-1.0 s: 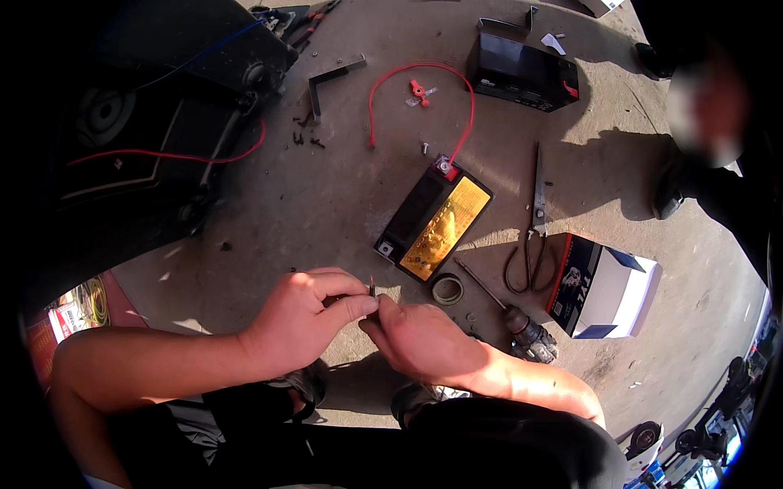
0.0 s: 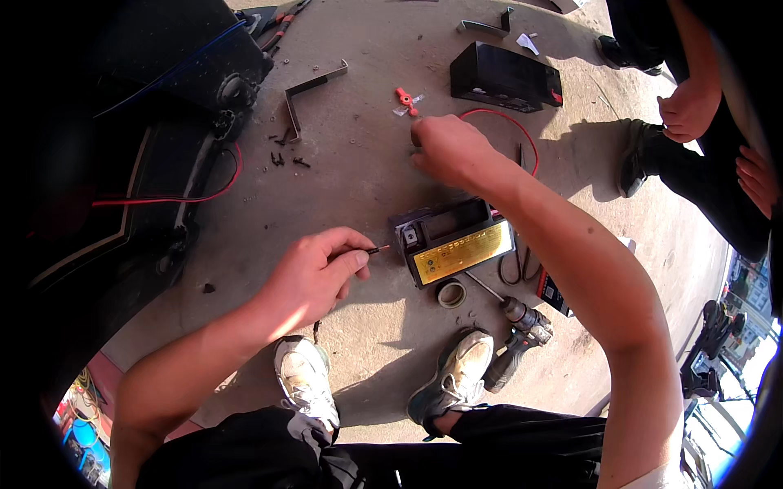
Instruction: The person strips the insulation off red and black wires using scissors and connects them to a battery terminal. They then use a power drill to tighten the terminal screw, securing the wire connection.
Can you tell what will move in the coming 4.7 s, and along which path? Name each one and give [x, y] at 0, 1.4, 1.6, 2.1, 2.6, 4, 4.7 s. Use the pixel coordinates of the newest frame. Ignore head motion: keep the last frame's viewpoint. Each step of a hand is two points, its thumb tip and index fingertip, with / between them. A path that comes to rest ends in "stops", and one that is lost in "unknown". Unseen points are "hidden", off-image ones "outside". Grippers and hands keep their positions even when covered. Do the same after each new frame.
black battery with gold label: [450, 242] [450, 242] [450, 242] [446, 230] [481, 230] [477, 224] [444, 239]
short black wire with stripped end: [371, 251] [376, 245] [369, 246] [361, 251] [355, 256] [363, 262] [389, 245]
left hand: [361, 257]/[369, 255] [369, 252]/[382, 242] [360, 252]/[372, 244] [351, 257]/[364, 251] [347, 262]/[359, 255] [353, 269]/[367, 261] [379, 253]/[393, 242]
right hand: [425, 153]/[429, 147] [433, 230]/[424, 224] [421, 237]/[415, 229] [421, 251]/[422, 241] [414, 257]/[417, 245] [413, 242]/[422, 238] [486, 229]/[504, 236]

